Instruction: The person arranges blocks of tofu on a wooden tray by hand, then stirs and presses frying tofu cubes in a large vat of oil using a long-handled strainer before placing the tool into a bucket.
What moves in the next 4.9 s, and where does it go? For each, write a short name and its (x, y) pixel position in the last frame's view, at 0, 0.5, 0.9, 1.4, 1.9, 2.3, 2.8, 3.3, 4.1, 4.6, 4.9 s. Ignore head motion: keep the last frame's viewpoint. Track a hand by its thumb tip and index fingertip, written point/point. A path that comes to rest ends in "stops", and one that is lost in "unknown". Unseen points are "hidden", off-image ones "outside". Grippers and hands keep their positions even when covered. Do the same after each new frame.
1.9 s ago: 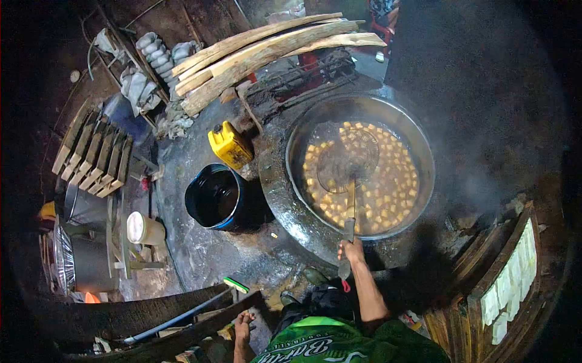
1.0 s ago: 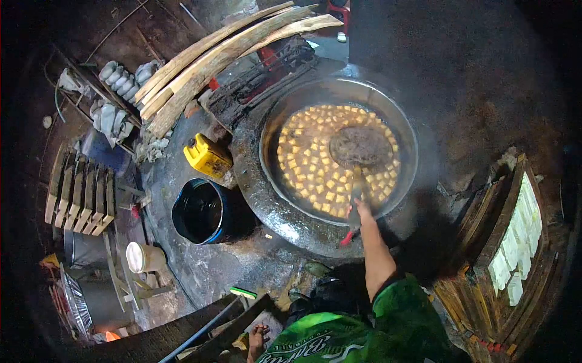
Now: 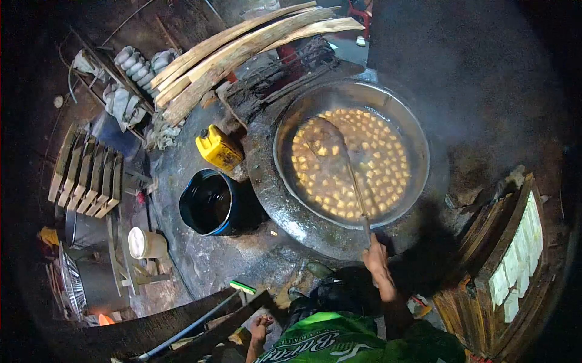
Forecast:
long-handled wire strainer: (348, 166) (340, 176) (340, 183) (366, 195) (374, 185) (369, 179) (365, 165) (363, 187) (378, 168) (358, 177) (370, 159)
left hand: (265, 315)/(268, 317) (268, 317)/(270, 317) (265, 314)/(267, 314) (266, 319)/(268, 320) (261, 321)/(263, 322) (266, 323)/(269, 324) (265, 329)/(267, 330) (263, 326)/(265, 327) (265, 323)/(267, 324) (266, 321)/(268, 322) (258, 322)/(264, 323)
right hand: (368, 248)/(373, 235) (355, 251)/(356, 244) (336, 232)/(337, 233) (360, 236)/(350, 243) (374, 229)/(363, 234) (380, 206)/(371, 215) (370, 185)/(364, 193) (367, 238)/(354, 245) (389, 197)/(381, 199) (380, 213)/(372, 221) (379, 180)/(373, 186)

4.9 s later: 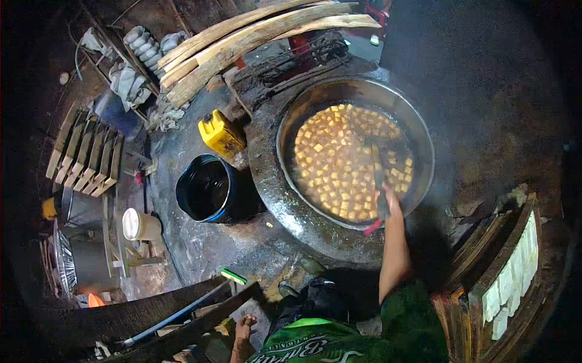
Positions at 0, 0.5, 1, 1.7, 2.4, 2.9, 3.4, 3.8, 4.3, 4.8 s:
long-handled wire strainer: (376, 159) (360, 153) (358, 149) (352, 161) (350, 200) (346, 192) (372, 197) (347, 205) (335, 193) (351, 188)
right hand: (383, 182)/(376, 187) (363, 183)/(360, 189) (356, 168)/(353, 171) (346, 208)/(344, 214) (345, 271)/(346, 268) (345, 248)/(340, 251) (356, 237)/(353, 242) (343, 260)/(341, 262) (337, 248)/(336, 251) (342, 246)/(333, 253)

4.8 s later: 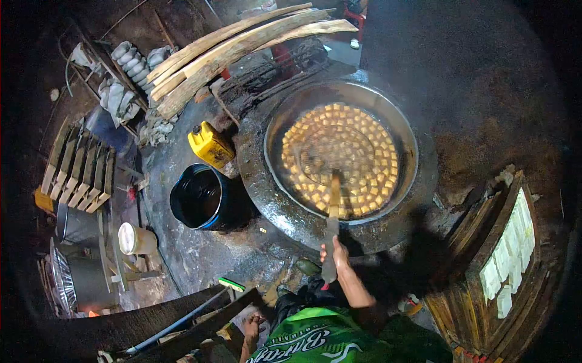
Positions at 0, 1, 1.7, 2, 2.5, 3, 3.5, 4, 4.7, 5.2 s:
long-handled wire strainer: (336, 181) (348, 192) (324, 189) (335, 184) (362, 175) (359, 176) (349, 160) (328, 173) (338, 157) (336, 152)
left hand: (257, 313)/(259, 315) (259, 311)/(261, 309) (257, 312)/(259, 313) (255, 310)/(256, 309) (261, 325)/(262, 325) (254, 312)/(256, 311) (254, 317)/(257, 319) (258, 318)/(259, 321) (258, 312)/(259, 314) (258, 317)/(259, 318)
right hand: (333, 237)/(325, 245) (380, 253)/(380, 254) (343, 243)/(343, 244) (346, 234)/(344, 235) (364, 205)/(360, 211) (360, 211)/(354, 214) (349, 205)/(346, 208) (323, 221)/(323, 221) (340, 192)/(338, 195) (336, 196)/(334, 199)

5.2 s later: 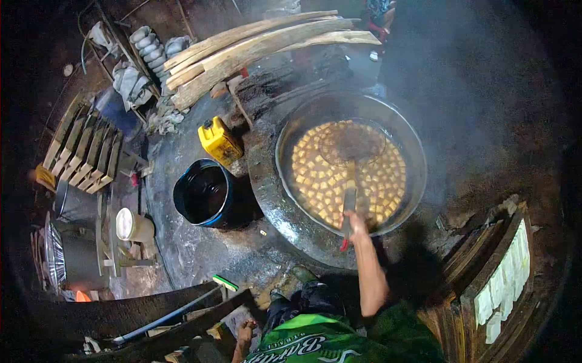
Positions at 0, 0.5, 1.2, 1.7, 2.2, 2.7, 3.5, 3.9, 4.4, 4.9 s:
long-handled wire strainer: (351, 166) (331, 186) (341, 197) (360, 192) (367, 169) (370, 185) (372, 176) (371, 182) (362, 190) (359, 200)
left hand: (252, 321)/(253, 321) (252, 314)/(252, 314) (252, 308)/(254, 307) (250, 313)/(253, 311) (251, 314)/(252, 315) (251, 316)/(253, 315) (252, 314)/(252, 314) (252, 307)/(253, 307) (251, 308)/(254, 308) (256, 306)/(257, 305)
right hand: (345, 211)/(344, 213) (332, 232)/(332, 231) (339, 260)/(339, 257) (358, 232)/(351, 236) (364, 200)/(358, 203) (365, 240)/(354, 241) (365, 209)/(362, 212) (368, 240)/(357, 243) (370, 234)/(360, 236) (345, 251)/(335, 251)

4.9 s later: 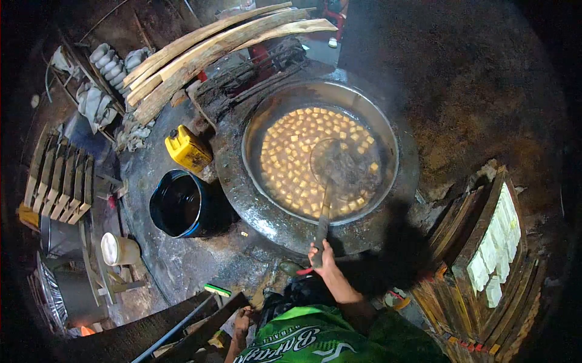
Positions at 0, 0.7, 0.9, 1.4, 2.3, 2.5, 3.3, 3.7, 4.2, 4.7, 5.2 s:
long-handled wire strainer: (330, 187) (310, 192) (313, 191) (331, 186) (324, 187) (305, 184) (302, 181) (299, 172) (303, 159) (333, 175) (302, 172)
right hand: (325, 240)/(315, 242) (331, 254)/(332, 255) (336, 257)/(335, 256) (373, 265)/(374, 262) (328, 246)/(321, 249) (311, 242)/(306, 247) (307, 241)/(307, 241) (304, 244)/(304, 244) (308, 200)/(305, 203) (337, 210)/(332, 214) (308, 217)/(307, 219)

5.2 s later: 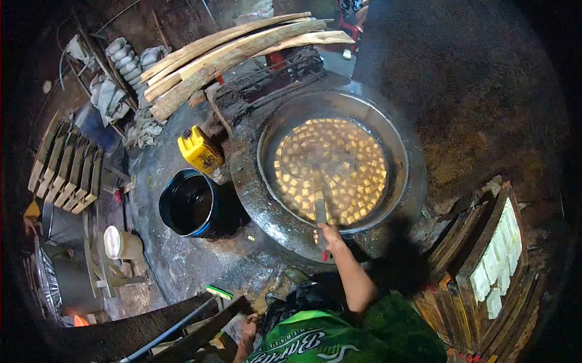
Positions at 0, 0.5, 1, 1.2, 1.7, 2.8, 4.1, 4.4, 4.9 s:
long-handled wire strainer: (317, 180) (313, 194) (325, 188) (332, 165) (327, 160) (352, 169) (328, 193) (338, 198) (359, 239)
left hand: (256, 316)/(258, 316) (257, 317)/(259, 318) (252, 303)/(254, 304) (255, 313)/(255, 313) (248, 316)/(250, 316) (253, 312)/(254, 312) (260, 307)/(260, 307) (258, 307)/(260, 307) (273, 322)/(277, 324)
right hand: (321, 224)/(320, 225) (326, 265)/(327, 264) (332, 252)/(332, 251) (339, 221)/(336, 225) (322, 202)/(321, 203) (348, 198)/(346, 202) (324, 249)/(323, 254) (341, 267)/(341, 270) (377, 323)/(386, 316)

